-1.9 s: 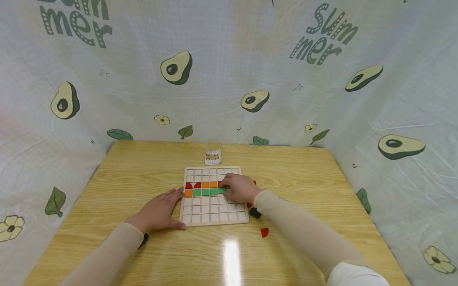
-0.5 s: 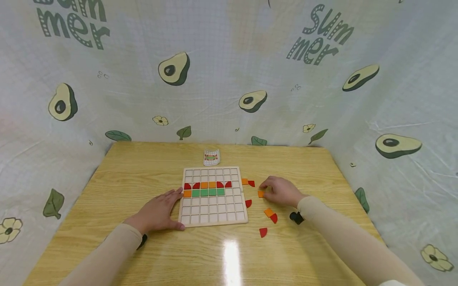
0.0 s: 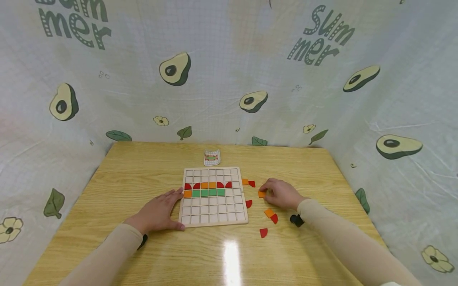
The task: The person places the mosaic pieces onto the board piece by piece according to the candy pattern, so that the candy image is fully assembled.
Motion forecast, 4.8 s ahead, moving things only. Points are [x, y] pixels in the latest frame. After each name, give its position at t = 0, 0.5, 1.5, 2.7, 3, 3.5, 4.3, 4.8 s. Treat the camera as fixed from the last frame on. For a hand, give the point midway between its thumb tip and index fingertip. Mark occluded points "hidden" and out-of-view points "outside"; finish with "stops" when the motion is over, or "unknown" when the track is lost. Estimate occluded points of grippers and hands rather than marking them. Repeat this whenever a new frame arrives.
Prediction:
orange square tile: [262, 195] [262, 194] [256, 191] [229, 192] stops
right hand: [264, 197] [264, 197] [258, 194] [230, 194] [232, 194] [246, 198] [252, 202] [251, 200]

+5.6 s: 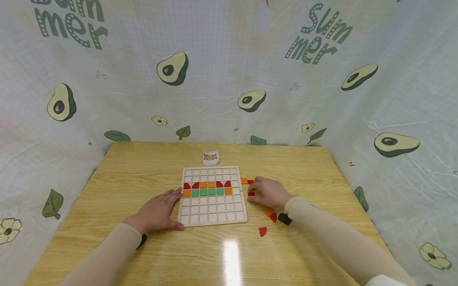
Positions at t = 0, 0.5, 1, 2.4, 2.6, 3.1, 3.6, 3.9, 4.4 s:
red quarter-circle tile: [251, 194] [253, 194] [254, 195] [253, 196] [253, 196] [252, 196] [250, 192] [237, 190] [200, 194]
right hand: [251, 199] [252, 198] [253, 199] [253, 201] [253, 201] [252, 200] [249, 196] [236, 194] [198, 199]

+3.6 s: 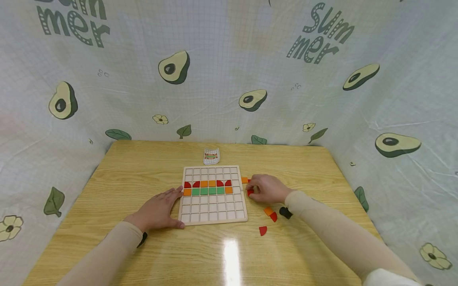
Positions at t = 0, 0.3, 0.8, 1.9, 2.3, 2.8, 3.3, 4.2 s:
red quarter-circle tile: [250, 191] [238, 189] [200, 193] [186, 200] stops
right hand: [249, 196] [236, 193] [199, 198] [183, 201] [184, 200] [202, 201] [246, 196] [253, 185]

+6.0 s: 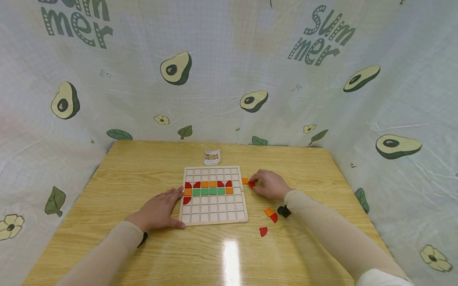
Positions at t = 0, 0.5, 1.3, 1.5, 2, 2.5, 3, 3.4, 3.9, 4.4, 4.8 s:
red quarter-circle tile: [252, 184] [224, 187] [197, 199] stops
right hand: [253, 187] [225, 190] [196, 203] [195, 203] [201, 200] [227, 192] [249, 186] [248, 183] [246, 183] [248, 185] [249, 186]

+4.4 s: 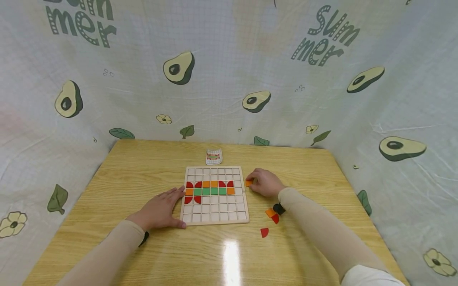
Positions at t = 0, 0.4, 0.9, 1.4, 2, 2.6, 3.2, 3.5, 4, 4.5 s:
orange square tile: [248, 184] [250, 184] [247, 185] [226, 190] [207, 200] stops
right hand: [250, 185] [251, 186] [248, 188] [225, 193] [206, 202] [205, 203] [222, 200] [246, 202] [269, 213] [268, 212]

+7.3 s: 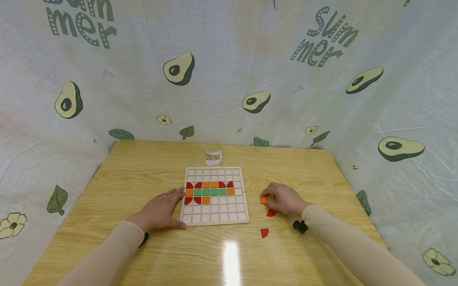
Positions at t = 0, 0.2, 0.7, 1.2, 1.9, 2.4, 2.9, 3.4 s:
orange square tile: [263, 199] [260, 198] [228, 196] [216, 200] stops
right hand: [266, 203] [261, 201] [227, 200] [215, 203] [217, 202] [239, 201] [270, 212] [269, 210]

